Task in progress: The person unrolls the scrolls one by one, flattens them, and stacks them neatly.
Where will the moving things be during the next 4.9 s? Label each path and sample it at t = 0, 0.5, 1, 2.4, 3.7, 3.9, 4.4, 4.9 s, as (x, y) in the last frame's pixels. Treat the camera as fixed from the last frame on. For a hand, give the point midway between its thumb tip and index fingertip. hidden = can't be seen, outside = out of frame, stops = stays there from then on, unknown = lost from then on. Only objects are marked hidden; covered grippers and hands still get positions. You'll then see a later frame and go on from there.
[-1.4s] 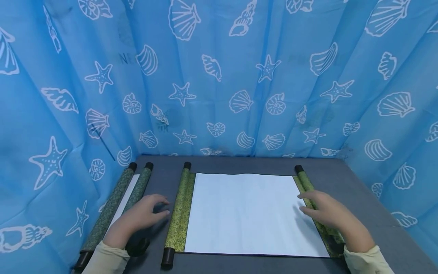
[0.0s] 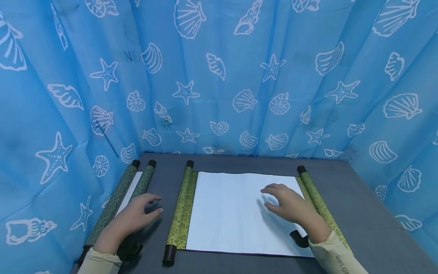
left hand: (167, 205) (163, 202) (159, 201) (140, 204) (127, 206) (127, 207) (123, 206) (109, 208)
right hand: (267, 199) (251, 197) (246, 198) (205, 204) (168, 208) (162, 211) (150, 215) (141, 215)

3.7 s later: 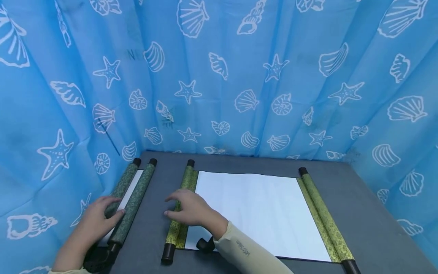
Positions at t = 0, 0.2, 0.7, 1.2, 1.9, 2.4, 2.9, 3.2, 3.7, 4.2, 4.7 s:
dark green patterned scroll: (123, 204) (123, 204) (123, 204) (122, 205) (126, 205) (128, 205) (133, 204) (135, 203) (140, 202) (149, 190) (169, 187)
left hand: (127, 204) (127, 205) (123, 204) (109, 206) (113, 207) (122, 207) (130, 207) (134, 207) (141, 207) (149, 196) (168, 192)
right hand: (168, 207) (162, 210) (150, 213) (141, 213) (133, 208) (133, 208) (134, 207) (135, 208) (141, 208) (152, 198) (173, 192)

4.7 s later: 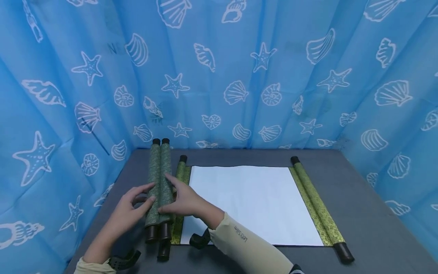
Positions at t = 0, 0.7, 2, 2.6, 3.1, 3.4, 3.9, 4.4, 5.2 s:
dark green patterned scroll: (159, 185) (186, 179) (219, 176) (227, 180) (226, 184) (226, 185) (225, 188) stops
left hand: (160, 189) (186, 187) (220, 185) (228, 188) (228, 189) (228, 190) (225, 192) (223, 193) (225, 189)
right hand: (165, 190) (192, 187) (226, 186) (232, 187) (230, 192) (230, 192) (232, 194) (234, 189) (239, 183)

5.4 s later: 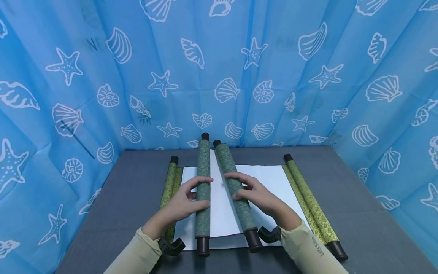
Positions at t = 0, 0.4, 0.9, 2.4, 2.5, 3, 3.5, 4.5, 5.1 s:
dark green patterned scroll: (219, 191) (218, 190) (218, 190) (217, 186) (217, 186) (217, 185) (216, 183) stops
left hand: (216, 190) (211, 192) (212, 187) (203, 179) (204, 180) (201, 178) (198, 177) stops
right hand: (233, 185) (236, 185) (236, 181) (240, 177) (240, 179) (242, 173) (245, 175) (249, 172) (247, 177)

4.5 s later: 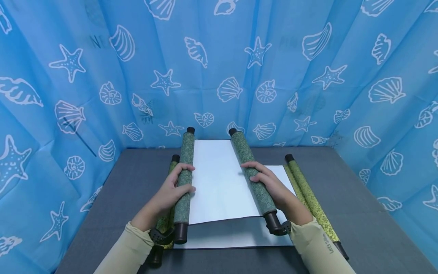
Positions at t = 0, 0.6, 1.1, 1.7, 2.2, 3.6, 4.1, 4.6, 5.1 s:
dark green patterned scroll: (218, 179) (220, 180) (221, 178) (222, 178) (222, 176) (224, 177) (224, 176) stops
left hand: (199, 178) (199, 177) (197, 175) (193, 176) (195, 174) (191, 171) (190, 170) (185, 166) (186, 170)
right hand: (251, 172) (249, 176) (257, 170) (257, 169) (261, 167) (268, 166) (267, 168) (274, 164) (273, 165)

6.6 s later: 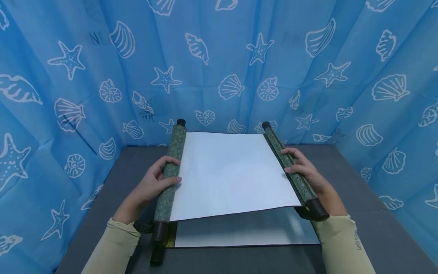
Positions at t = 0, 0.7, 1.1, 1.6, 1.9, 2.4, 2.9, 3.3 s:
dark green patterned scroll: (230, 171) (230, 172) (233, 172) (238, 170) (239, 171) (240, 170) (242, 171) (244, 170)
right hand: (287, 159) (293, 155) (297, 153) (305, 150) (306, 150) (311, 149) (314, 148) (319, 147)

